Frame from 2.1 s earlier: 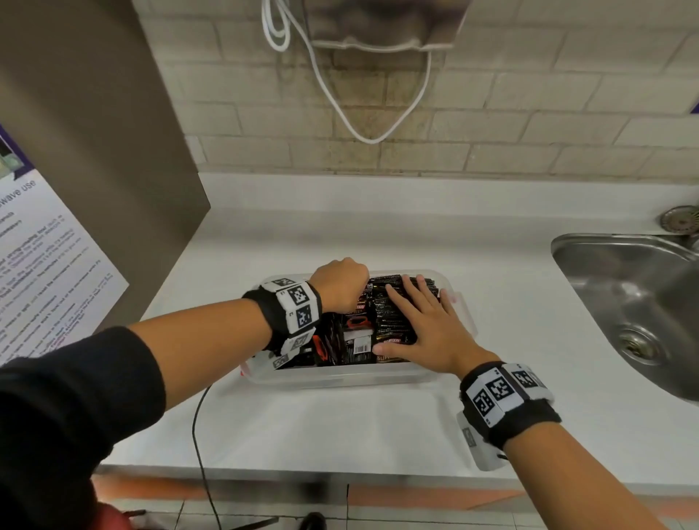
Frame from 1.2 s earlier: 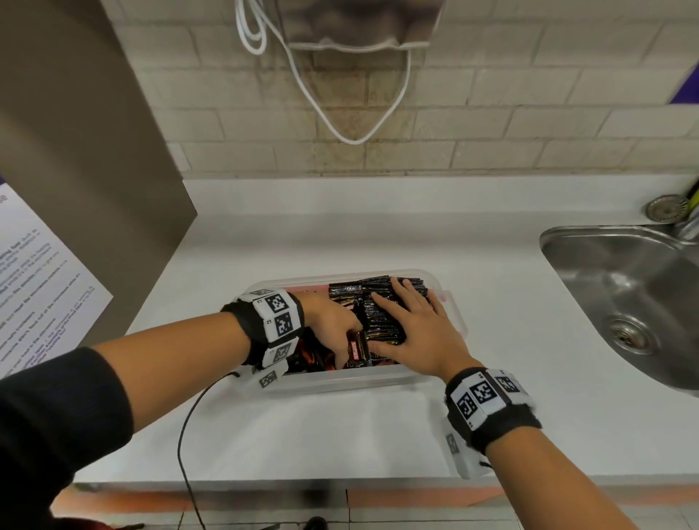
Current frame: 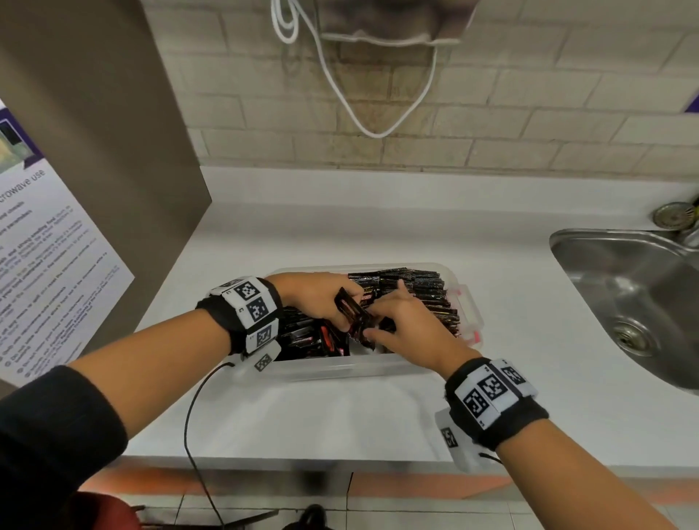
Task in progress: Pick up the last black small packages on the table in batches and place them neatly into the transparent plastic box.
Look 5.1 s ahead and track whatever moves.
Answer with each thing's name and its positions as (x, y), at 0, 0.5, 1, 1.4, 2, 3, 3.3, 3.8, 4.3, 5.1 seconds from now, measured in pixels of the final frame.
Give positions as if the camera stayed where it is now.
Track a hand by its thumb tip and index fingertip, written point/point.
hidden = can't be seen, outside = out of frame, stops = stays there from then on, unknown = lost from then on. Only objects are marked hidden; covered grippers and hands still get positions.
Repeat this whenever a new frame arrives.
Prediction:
black sachet with barcode: (355, 315) (390, 291) (383, 269) (369, 286) (354, 299) (358, 293) hidden hidden hidden hidden
left hand: (348, 330)/(346, 314) (342, 323)/(349, 321) (347, 338)/(341, 340) (347, 374)/(348, 341) (349, 372)/(349, 344) (349, 372)/(348, 344) (355, 367)/(345, 347) (354, 335)/(356, 345) (345, 348)/(342, 355) (345, 327)/(352, 331)
right hand: (363, 329)/(360, 316) (401, 292)/(399, 279) (390, 269)/(382, 249) (382, 283)/(371, 279) (364, 286)/(360, 287) (369, 299)/(356, 285) (369, 283)/(366, 274) (394, 337)/(393, 286) stops

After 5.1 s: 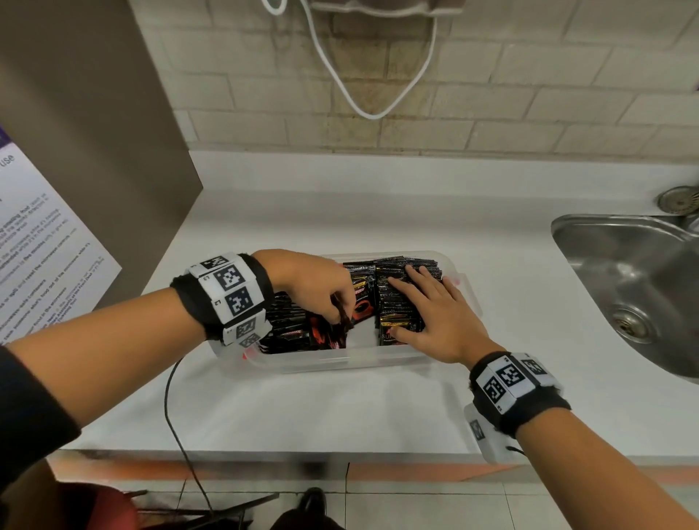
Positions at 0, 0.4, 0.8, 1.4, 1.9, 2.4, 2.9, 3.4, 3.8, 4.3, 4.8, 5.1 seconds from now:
black coffee sachet with red cup: (340, 317) (337, 329) (356, 307) (360, 306) hidden hidden hidden hidden hidden hidden hidden hidden
black coffee sachet with red cup: hidden hidden hidden hidden hidden (339, 329) (357, 300) (362, 307) stops
black coffee sachet with red cup: hidden hidden hidden hidden hidden hidden hidden hidden hidden hidden (329, 292) (338, 277)
left hand: (339, 318)/(346, 322) (339, 340)/(344, 342) (364, 295)/(360, 298) (359, 285)/(365, 275) (367, 301)/(363, 283) (336, 328)/(343, 332) (355, 281)/(352, 278) (365, 291)/(358, 281) (360, 290)/(344, 291) (346, 332)/(324, 291) (335, 283)/(333, 269) (336, 258)/(342, 249)

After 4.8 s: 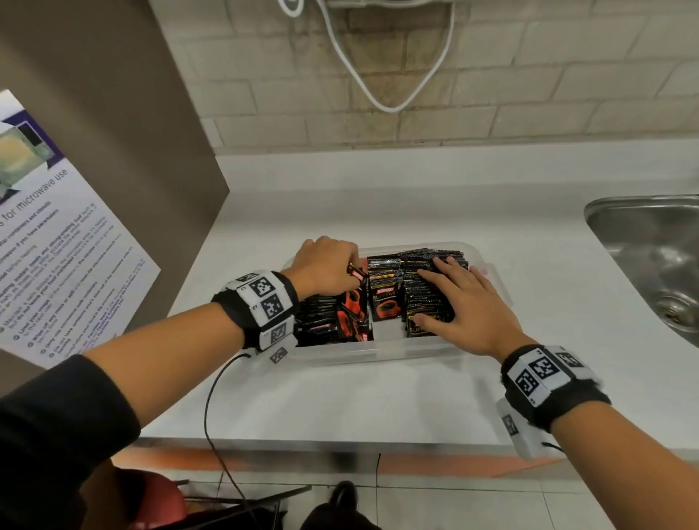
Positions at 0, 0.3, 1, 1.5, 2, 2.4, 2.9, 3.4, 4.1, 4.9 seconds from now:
black coffee sachet with red cup: (354, 286) (363, 271) (388, 307) (388, 314) hidden hidden hidden hidden hidden hidden
few black coffee sachets: hidden hidden hidden hidden (364, 318) (367, 319) (413, 251) (458, 268) (454, 258) (480, 260)
left hand: (360, 278)/(357, 264) (360, 252)/(365, 243) (378, 292)/(385, 288) (354, 300)/(369, 304) (334, 318)/(362, 335) (355, 300)/(377, 311) (402, 239)/(420, 232) (429, 261)/(437, 253) (401, 275)/(402, 266) (401, 275)/(405, 257)
right hand: (414, 313)/(419, 267) (413, 311)/(420, 268) (414, 312)/(419, 268) (410, 314)/(417, 280) (365, 324)/(369, 309) (376, 324)/(366, 325) (404, 259)/(396, 238) (457, 280)/(448, 263) (440, 269)/(442, 248) (480, 268)/(479, 255)

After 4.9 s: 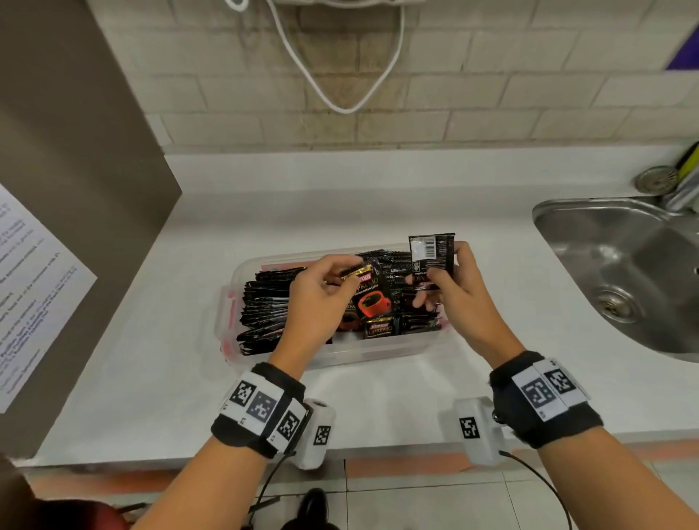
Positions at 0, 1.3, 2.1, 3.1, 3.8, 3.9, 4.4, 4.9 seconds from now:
few black coffee sachets: (431, 260) (394, 293) (374, 319) (344, 303) hidden hidden hidden hidden
left hand: (355, 277)/(358, 258) (384, 290)/(384, 271) (365, 277)/(365, 290) (388, 292)/(384, 328) (267, 336)/(280, 304) (266, 331)/(280, 305) (267, 325)/(278, 300) (273, 324)/(271, 301)
right hand: (432, 268)/(429, 255) (419, 278)/(408, 273) (390, 327)/(388, 323) (374, 315)/(377, 273) (291, 328)/(287, 297) (287, 316)/(285, 291) (296, 314)/(291, 298) (296, 319)/(296, 302)

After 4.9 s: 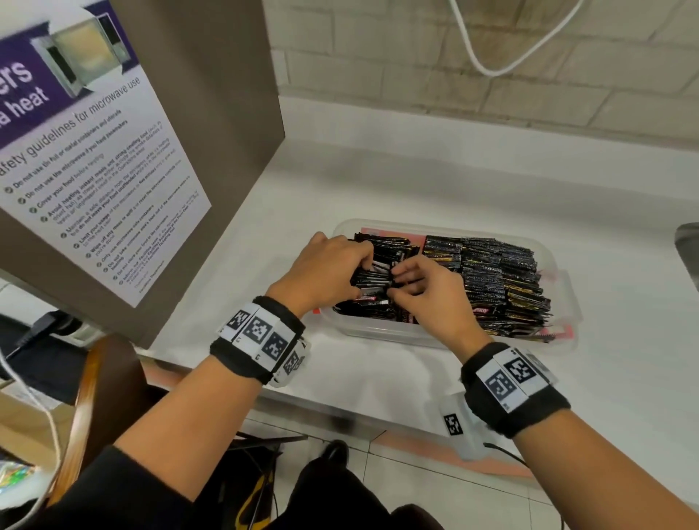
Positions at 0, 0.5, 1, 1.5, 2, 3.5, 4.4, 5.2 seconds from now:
stack of black coffee sachets: (375, 279) (376, 273) (409, 245) (432, 222) (474, 196) (567, 268) (561, 258) (556, 274)
black coffee sachet with red cup: hidden hidden hidden hidden hidden hidden (479, 257) (454, 287)
left hand: (366, 289)/(369, 267) (360, 279)/(369, 268) (400, 256)/(415, 231) (441, 224)/(458, 185) (494, 191)/(482, 189) (433, 281)/(447, 277) (472, 229)/(476, 217) (434, 286)/(442, 276)
right hand: (391, 290)/(394, 274) (392, 287)/(397, 267) (401, 255)/(410, 222) (429, 238)/(416, 219) (428, 243)/(431, 205) (521, 271)/(518, 259) (519, 249)/(511, 243) (515, 274)/(521, 263)

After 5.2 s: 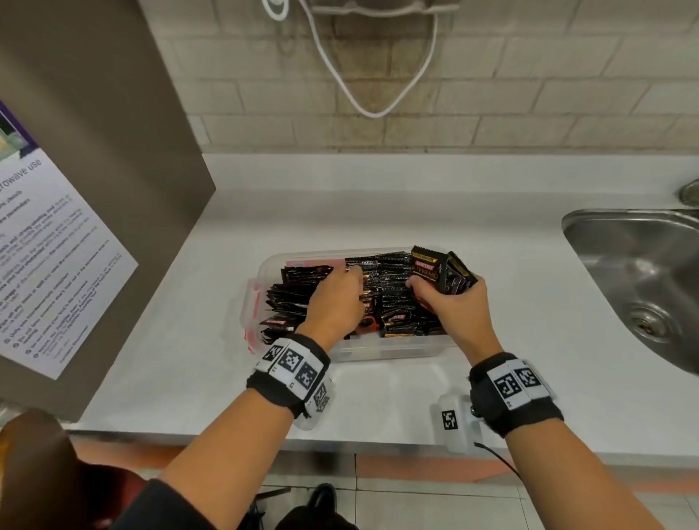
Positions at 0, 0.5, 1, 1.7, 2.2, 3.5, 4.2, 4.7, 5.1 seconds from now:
stack of black coffee sachets: (440, 273) (444, 274) (448, 271) (457, 272) (446, 277) (422, 277) (410, 277) stops
black coffee sachet with red cup: (366, 301) (365, 323) (365, 323) (365, 323) hidden hidden hidden hidden hidden
black coffee sachet with red cup: hidden hidden (423, 266) (358, 292) (364, 317) hidden hidden hidden hidden
left hand: (356, 303)/(359, 292) (402, 262)/(399, 251) (415, 250)/(412, 240) (357, 279)/(361, 269) (353, 304)/(357, 297) (356, 292)/(359, 289) (360, 297)/(364, 276) (366, 299)/(371, 289) (359, 295)/(359, 290)
right hand: (414, 279)/(420, 269) (417, 275)/(425, 261) (412, 270)/(417, 253) (438, 251)/(430, 266) (423, 270)/(425, 274) (403, 272)/(398, 260) (401, 279)/(414, 256) stops

